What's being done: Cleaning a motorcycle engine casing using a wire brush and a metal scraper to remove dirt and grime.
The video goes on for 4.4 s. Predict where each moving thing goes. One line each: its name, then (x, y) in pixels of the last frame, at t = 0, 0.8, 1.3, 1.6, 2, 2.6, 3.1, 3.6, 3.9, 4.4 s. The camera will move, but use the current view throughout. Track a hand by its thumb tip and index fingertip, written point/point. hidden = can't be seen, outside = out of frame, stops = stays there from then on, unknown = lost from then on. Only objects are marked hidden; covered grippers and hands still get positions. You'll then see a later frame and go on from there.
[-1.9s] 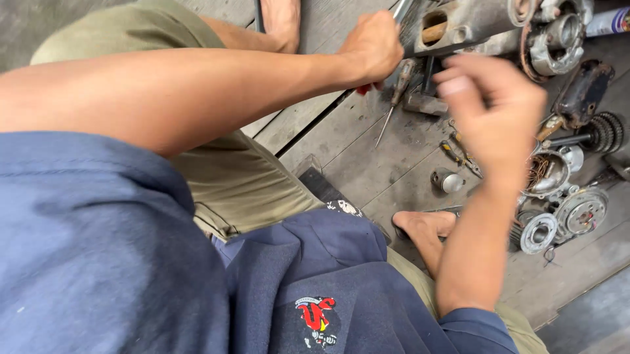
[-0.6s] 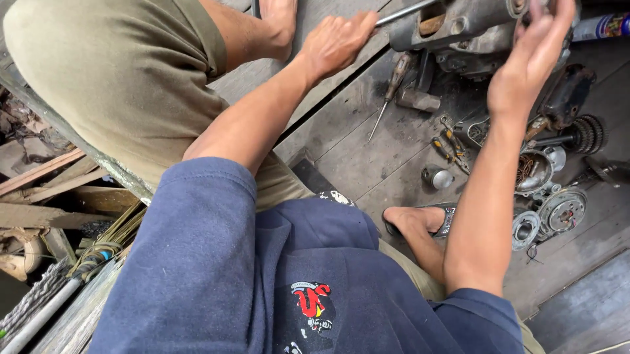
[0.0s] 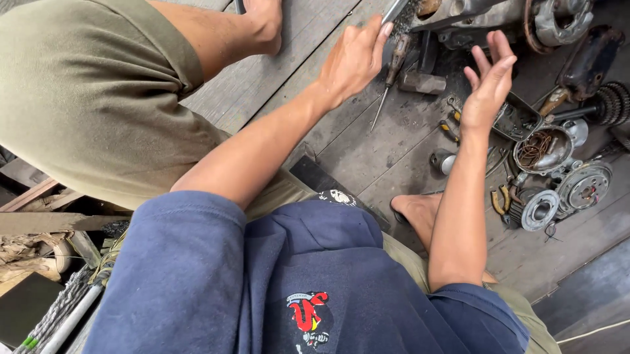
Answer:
wire brush with red handle: (391, 16) (413, 22) outside outside (432, 7) outside outside outside outside outside
left hand: (386, 28)/(380, 35) (405, 49)/(406, 54) (419, 26)/(413, 44) (431, 14)/(424, 35) (426, 41)/(421, 62) (443, 20)/(432, 43) outside (474, 13)/(466, 20) (472, 10)/(464, 15) (450, 18)/(447, 18)
right hand: (512, 63)/(498, 34) (587, 35)/outside (581, 38)/outside (567, 37)/(541, 3) (559, 29)/(529, 3) (555, 29)/(522, 5) (546, 37)/(512, 17) (543, 42)/(512, 23) (547, 43)/(516, 24) (561, 45)/(528, 22)

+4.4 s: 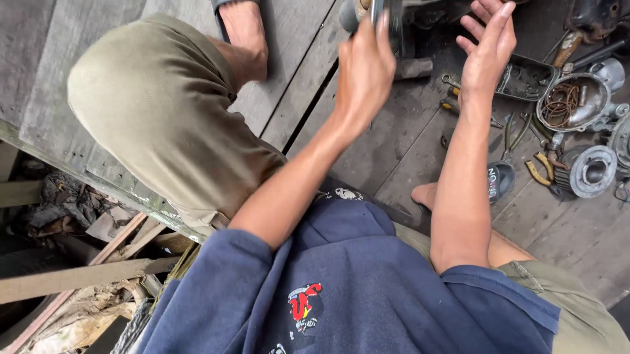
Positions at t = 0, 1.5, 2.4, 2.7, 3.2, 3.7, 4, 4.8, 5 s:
wire brush with red handle: (378, 10) hidden (384, 0) outside (382, 15) (377, 5) (378, 1) outside (386, 23)
left hand: (384, 26)/(385, 25) outside/(402, 9) (389, 10)/(380, 32) (381, 21)/(378, 44) (385, 41)/(385, 58) (383, 19)/(386, 39) (387, 12)/(387, 34) (388, 22)/(389, 43) (389, 52)/(391, 68)
right hand: (509, 14)/outside (485, 24)/(459, 14) (472, 20)/(449, 15) (474, 19)/(449, 14) (467, 22)/(441, 19) (460, 29)/(435, 26) (457, 30)/(435, 28) (458, 35)/(436, 34) (473, 23)/(451, 18)

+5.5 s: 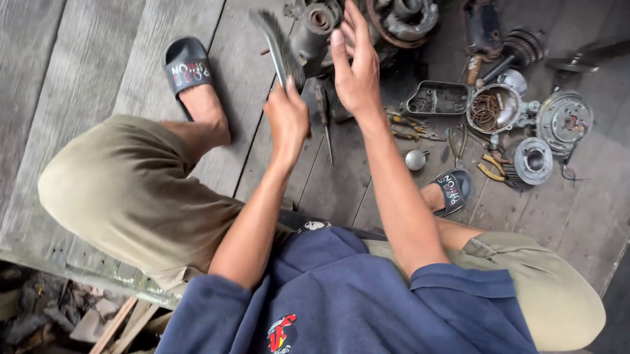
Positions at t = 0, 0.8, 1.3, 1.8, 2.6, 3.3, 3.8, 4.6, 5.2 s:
wire brush with red handle: (281, 61) (356, 80) (351, 119) (328, 141) (316, 145) (313, 151) (311, 152) (316, 161) (304, 158)
grey metal engine casing: (369, 25) (369, 25) (369, 25) (332, 96) (338, 95) (326, 100) (332, 101) (336, 101) (308, 96)
left hand: (289, 83)/(298, 97) (331, 127)/(327, 110) (321, 184)/(325, 155) (306, 114)/(299, 99) (298, 96)/(292, 76) (274, 107)/(271, 92) (247, 111)/(246, 92) (313, 93)/(293, 76) (296, 83)/(274, 76)
right hand: (335, 36)/(349, 5) (358, 123)/(355, 92) (345, 139)/(336, 122) (326, 154)/(328, 145) (313, 160)/(322, 141) (310, 167)/(319, 144) (312, 170)/(317, 148) (316, 175)/(321, 156) (307, 169)/(306, 159)

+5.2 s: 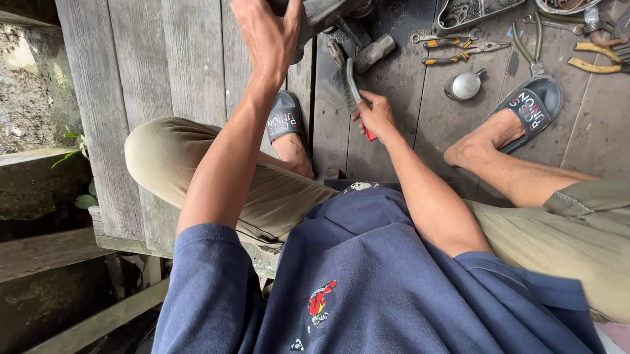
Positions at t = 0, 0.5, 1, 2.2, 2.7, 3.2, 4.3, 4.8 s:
wire brush with red handle: (354, 90) (357, 90) (362, 89) (360, 79) (358, 82) (360, 81) (352, 56) (347, 60)
grey metal engine casing: (330, 8) (331, 22) (337, 31) (345, 4) (341, 8) (327, 17) (316, 46) (337, 11)
left hand: outside outside/(284, 8) (300, 1)/(291, 21) (292, 52)/(267, 33) (285, 71)/(267, 53) (277, 102)/(272, 100) (260, 73)/(244, 63) (297, 99)/(282, 93)
right hand: (359, 102)/(358, 92) (364, 95)/(358, 87) (369, 93)/(365, 89) (366, 89)/(362, 86) (364, 94)/(362, 92) (362, 92)/(362, 92) (367, 77)/(364, 58) (363, 76)/(356, 61)

